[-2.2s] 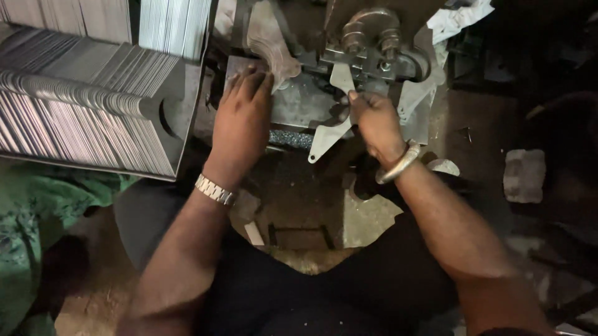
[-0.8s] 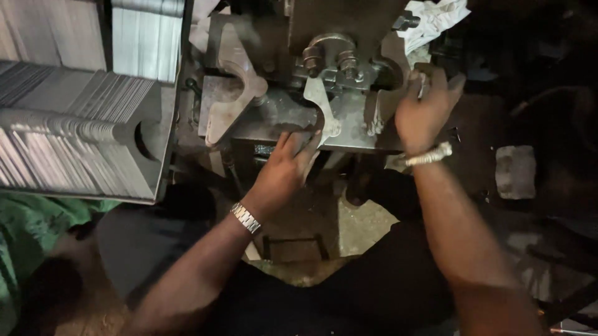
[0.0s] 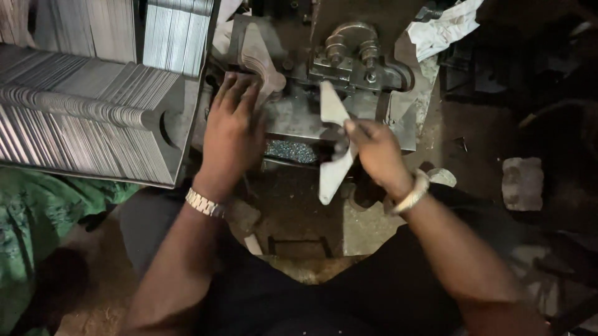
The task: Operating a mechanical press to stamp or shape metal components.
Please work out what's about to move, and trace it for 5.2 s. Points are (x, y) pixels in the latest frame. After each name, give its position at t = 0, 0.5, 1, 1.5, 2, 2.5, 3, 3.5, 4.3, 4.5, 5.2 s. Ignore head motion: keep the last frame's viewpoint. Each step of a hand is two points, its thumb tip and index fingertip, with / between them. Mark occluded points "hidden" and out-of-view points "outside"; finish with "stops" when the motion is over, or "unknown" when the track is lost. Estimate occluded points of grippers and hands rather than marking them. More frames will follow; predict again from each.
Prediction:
curved flat metal plate: (348, 140) (342, 117) (345, 125) (414, 87) (414, 84) (414, 84) (414, 84) (414, 84) hidden hidden hidden
curved flat metal plate: (269, 78) (277, 73) (334, 124) (339, 118) (342, 122) (331, 151) (339, 120) (340, 121) (409, 81) stops
curved flat metal plate: hidden hidden (269, 81) (269, 81) (269, 81) (269, 81) (269, 81) (331, 130) (339, 114) (340, 115) (345, 146)
left hand: (268, 117)/(261, 85) (262, 113)/(264, 83) (312, 159)/(319, 139) (326, 152)/(331, 127) (328, 155)/(332, 130) (306, 159)/(301, 116) (251, 118)/(254, 87) (302, 164)/(308, 147) (318, 156)/(329, 128) (319, 157)/(330, 126) (282, 130)/(277, 102)
right hand: (344, 128)/(337, 133) (343, 101)/(335, 110) (350, 117)/(345, 122) (424, 75)/(425, 73) (365, 135)/(360, 114) (346, 157)/(339, 145) (340, 101)/(336, 115) (342, 106)/(336, 111) (416, 71)/(422, 67) (411, 88)/(421, 81) (344, 147)/(342, 145)

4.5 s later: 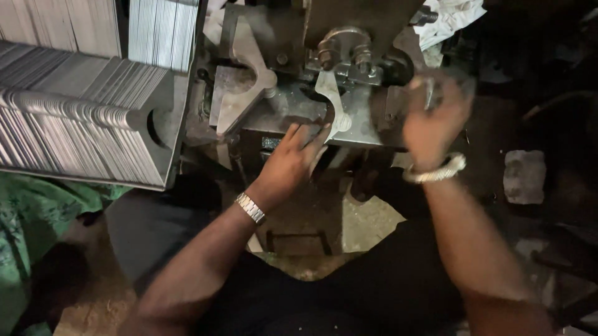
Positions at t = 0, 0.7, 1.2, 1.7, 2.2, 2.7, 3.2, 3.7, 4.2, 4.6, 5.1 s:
curved flat metal plate: (338, 115) (343, 147) (339, 118) (341, 117) (417, 108) (418, 84) stops
curved flat metal plate: (261, 77) (261, 77) (261, 77) (261, 77) (260, 85) (331, 124) (339, 119) (336, 118) (348, 150) (337, 120) (336, 121)
curved flat metal plate: hidden hidden hidden hidden hidden (261, 82) (261, 82) (261, 82) (261, 82) (261, 82) (323, 129)
left hand: (317, 158)/(328, 126) (276, 134)/(271, 104) (246, 109)/(248, 88) (238, 116)/(246, 85) (240, 118)/(247, 96) (307, 161)/(325, 137) (315, 155)/(334, 124) (326, 155)/(334, 130) (274, 133)/(266, 102) (240, 119)/(244, 87) (291, 163)/(297, 141)
right hand: (414, 86)/(424, 79) (343, 149)/(340, 146) (338, 101)/(331, 107) (345, 110)/(340, 114) (420, 105)/(418, 104) (423, 75)/(435, 68) (377, 105)/(381, 95) (346, 142)/(335, 117) (343, 145)/(340, 140) (338, 101)/(331, 112) (340, 105)/(335, 106)

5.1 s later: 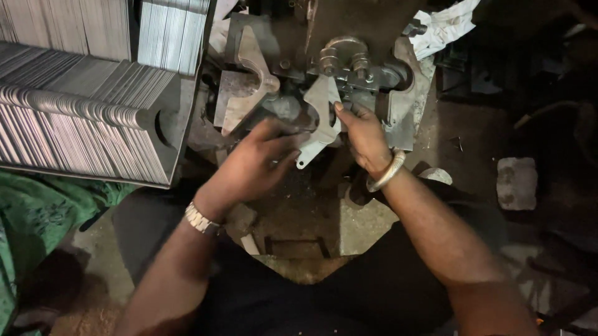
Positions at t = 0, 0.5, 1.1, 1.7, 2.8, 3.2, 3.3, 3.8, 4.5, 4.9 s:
curved flat metal plate: (335, 121) (418, 91) (418, 84) (418, 84) (418, 84) hidden hidden hidden hidden hidden
curved flat metal plate: (323, 126) (337, 118) (338, 120) (342, 144) (349, 131) (418, 99) (416, 89) (418, 83) stops
curved flat metal plate: (263, 82) (263, 82) (263, 82) (263, 82) (331, 128) (337, 120) (336, 119) (337, 120) (346, 134) (339, 123)
left hand: (293, 159)/(299, 138) (324, 152)/(329, 126) (324, 154)/(329, 128) (279, 132)/(276, 99) (308, 161)/(316, 140) (323, 153)/(327, 128) (321, 153)/(326, 128) (320, 154)/(327, 128) (257, 110)/(253, 86) (248, 120)/(251, 89)
right hand: (339, 106)/(334, 107) (430, 82)/(434, 81) (386, 115)/(385, 101) (340, 150)/(335, 142) (355, 124)/(352, 125) (435, 82)/(436, 82) (427, 74)/(430, 71) (373, 122)/(366, 104) (343, 118)/(335, 127) (340, 104)/(336, 116)

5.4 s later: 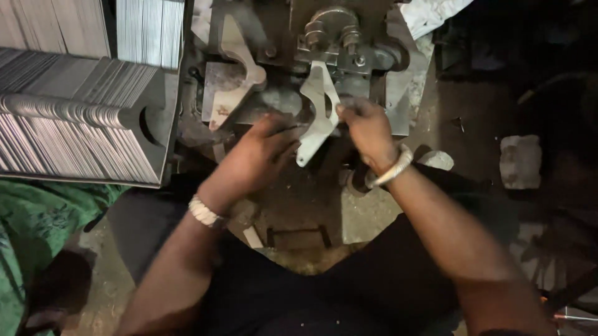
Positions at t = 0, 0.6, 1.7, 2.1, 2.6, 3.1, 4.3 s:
curved flat metal plate: (335, 112) (406, 68) (412, 63) (412, 63) (412, 63) hidden hidden
curved flat metal plate: (320, 116) (325, 108) (336, 121) (328, 108) (330, 112) (410, 65) (415, 64)
curved flat metal plate: (250, 73) (250, 73) (250, 73) (250, 73) (316, 116) (325, 103) (338, 123)
left hand: (294, 150)/(300, 128) (307, 149)/(319, 118) (244, 106)/(237, 82) (235, 110)/(233, 79) (289, 147)/(297, 125) (315, 141)/(317, 116) (243, 113)/(240, 85)
right hand: (340, 106)/(337, 107) (417, 51)/(419, 46) (334, 107)/(328, 115) (326, 91)/(317, 97) (334, 102)/(333, 105) (421, 51)/(421, 47) (333, 105)/(328, 111)

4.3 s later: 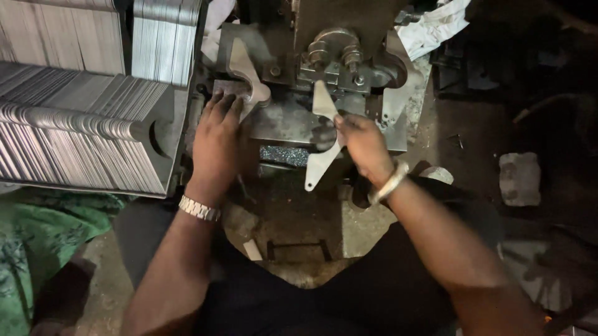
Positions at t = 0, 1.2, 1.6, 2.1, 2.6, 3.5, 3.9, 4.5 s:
curved flat metal plate: (337, 134) (400, 112) (402, 79) (409, 80) (409, 80) (409, 80) hidden hidden
curved flat metal plate: (256, 91) (327, 121) (327, 117) (329, 120) (336, 137) (330, 124) (415, 89) (398, 78)
curved flat metal plate: hidden (253, 91) (253, 91) (253, 91) (253, 91) (318, 131) (328, 122) (331, 119)
left hand: (248, 125)/(245, 98) (314, 154)/(318, 129) (312, 156)/(321, 128) (318, 159)/(323, 134) (250, 125)/(244, 97) (291, 162)/(296, 142) (317, 158)/(321, 134) (310, 160)/(323, 129)
right hand: (333, 118)/(328, 123) (402, 106)/(404, 102) (409, 66)/(412, 60) (338, 152)/(326, 121) (335, 130)/(326, 135) (334, 112)/(330, 114) (424, 86)/(426, 84) (424, 60)/(413, 58)

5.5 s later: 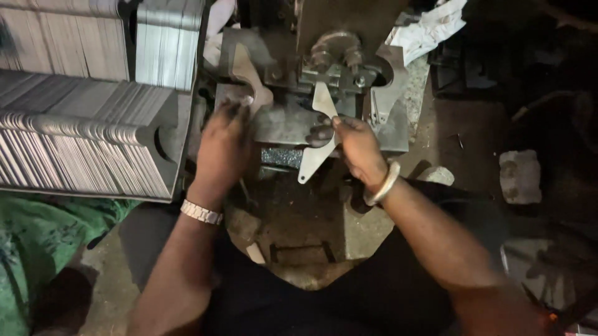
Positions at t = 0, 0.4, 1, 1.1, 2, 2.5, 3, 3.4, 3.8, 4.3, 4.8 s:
curved flat metal plate: (335, 131) (330, 125) (397, 119) (406, 103) (397, 83) (397, 83) (397, 83) (397, 83) hidden hidden hidden
curved flat metal plate: (258, 93) (258, 93) (328, 127) (328, 123) (326, 125) (330, 133) (330, 127) (349, 146) (401, 90) (398, 84) (398, 84)
curved flat metal plate: hidden hidden (256, 97) (256, 97) (256, 97) (256, 97) (254, 89) (323, 130) (332, 120) (332, 123) (325, 152)
left hand: (254, 127)/(246, 101) (244, 130)/(246, 103) (309, 161)/(321, 135) (317, 156)/(322, 132) (320, 163)/(322, 138) (250, 129)/(242, 107) (250, 126)/(250, 103) (302, 165)/(312, 140) (323, 157)/(325, 133) (321, 158)/(325, 133) (290, 157)/(287, 127)
right hand: (337, 119)/(330, 126) (333, 111)/(328, 123) (402, 115)/(403, 114) (411, 98)/(410, 96) (333, 158)/(320, 127) (331, 116)/(325, 127) (330, 108)/(322, 115) (361, 135)/(361, 132) (414, 77)/(415, 75) (359, 130)/(357, 115) (335, 162)/(333, 151)

